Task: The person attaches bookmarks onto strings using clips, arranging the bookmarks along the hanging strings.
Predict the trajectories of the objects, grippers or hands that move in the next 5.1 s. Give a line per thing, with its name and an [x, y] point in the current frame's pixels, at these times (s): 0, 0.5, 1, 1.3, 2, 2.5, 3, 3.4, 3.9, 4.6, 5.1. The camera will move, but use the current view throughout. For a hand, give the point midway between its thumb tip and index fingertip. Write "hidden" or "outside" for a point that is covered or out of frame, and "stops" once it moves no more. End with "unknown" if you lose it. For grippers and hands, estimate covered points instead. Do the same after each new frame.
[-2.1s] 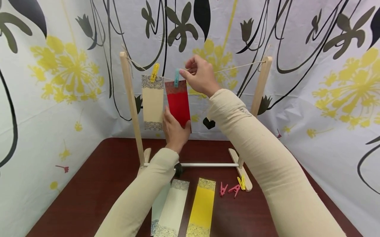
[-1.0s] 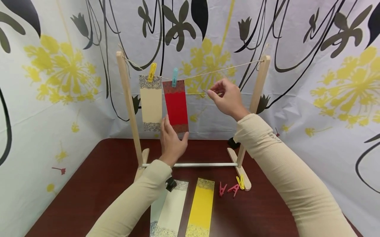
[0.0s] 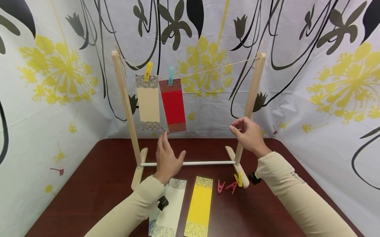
off-white bookmark with patterned ends: [170, 209] [170, 209] [170, 209] [170, 209] [170, 209] [171, 208] [171, 208] [172, 208] [171, 204] [170, 197] [175, 180]
left hand: [179, 142] [180, 155] [176, 161] [176, 168] [180, 180] [182, 184] [182, 185] [183, 183] [181, 183] [177, 180] [183, 164]
right hand: [236, 126] [240, 146] [241, 161] [242, 168] [242, 174] stops

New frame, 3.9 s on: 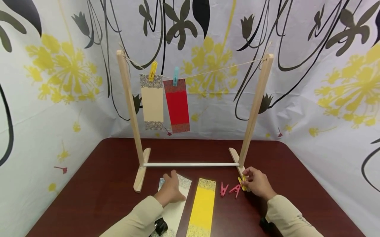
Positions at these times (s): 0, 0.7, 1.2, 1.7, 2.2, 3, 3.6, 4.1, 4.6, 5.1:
off-white bookmark with patterned ends: [174, 206] [173, 199] [178, 182] [185, 170] [190, 157] [192, 139] [198, 131] [200, 122] [200, 114] [199, 107]
yellow clip: [242, 183] [244, 183] [244, 183] [243, 181] [243, 176] [242, 162] [236, 141] [231, 117] [229, 92] [222, 77]
left hand: [183, 185] [180, 181] [186, 166] [190, 153] [192, 140] [199, 130] [206, 124] [207, 116] [209, 109] [209, 104]
right hand: [246, 179] [247, 179] [246, 180] [247, 180] [247, 175] [245, 159] [240, 138] [235, 113] [233, 88] [226, 70]

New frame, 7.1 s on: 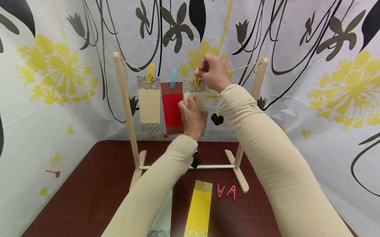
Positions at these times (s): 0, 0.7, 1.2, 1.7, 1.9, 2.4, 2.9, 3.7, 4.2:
left hand: [204, 104] [205, 106] [206, 110] [205, 110] [206, 110] [207, 111] [207, 115] [192, 128] [183, 134]
right hand: [202, 71] [200, 71] [201, 71] [201, 71] [201, 71] [203, 71] [207, 74] [216, 96] [222, 109]

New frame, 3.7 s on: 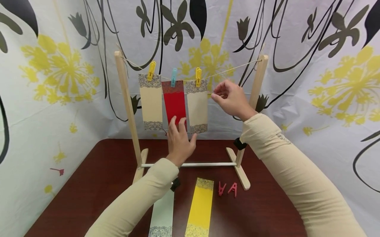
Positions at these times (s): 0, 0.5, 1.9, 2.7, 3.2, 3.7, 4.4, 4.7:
left hand: [194, 127] [185, 133] [174, 171] [174, 189] [175, 192] [172, 193] stops
right hand: [217, 94] [223, 107] [234, 153] [235, 175] [233, 181] [233, 183] stops

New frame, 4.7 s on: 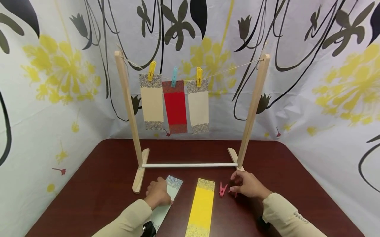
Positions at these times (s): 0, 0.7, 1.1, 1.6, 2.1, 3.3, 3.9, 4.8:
pale blue bookmark with patterned ends: [163, 205] [164, 203] [169, 200] [176, 191] [185, 180] [205, 152] [210, 141] [218, 127]
pink clip: [233, 192] [233, 189] [233, 189] [232, 190] [231, 189] [241, 172] [244, 153] [247, 121]
left hand: [171, 194] [172, 189] [179, 184] [186, 175] [195, 165] [213, 146] [218, 140] [225, 129]
right hand: [234, 185] [235, 188] [236, 191] [236, 191] [236, 189] [244, 175] [247, 156] [248, 118]

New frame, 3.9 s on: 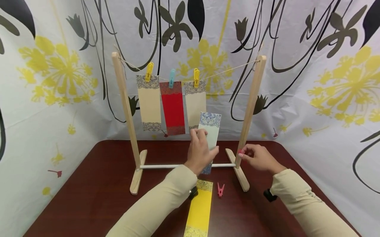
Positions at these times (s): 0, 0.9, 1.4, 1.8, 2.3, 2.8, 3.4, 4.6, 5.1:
pale blue bookmark with patterned ends: [207, 142] [216, 127] [216, 120] [216, 114] [218, 108] [220, 104] [217, 104] [216, 107] [217, 109]
pink clip: [241, 153] [244, 121] [243, 106] [238, 95] [233, 80] [229, 68] [224, 68] [218, 76] [218, 78]
left hand: [216, 141] [222, 129] [225, 122] [225, 116] [227, 110] [229, 105] [226, 105] [224, 109] [224, 108]
right hand: [244, 157] [245, 118] [246, 102] [244, 92] [237, 72] [236, 59] [233, 58] [226, 68] [227, 69]

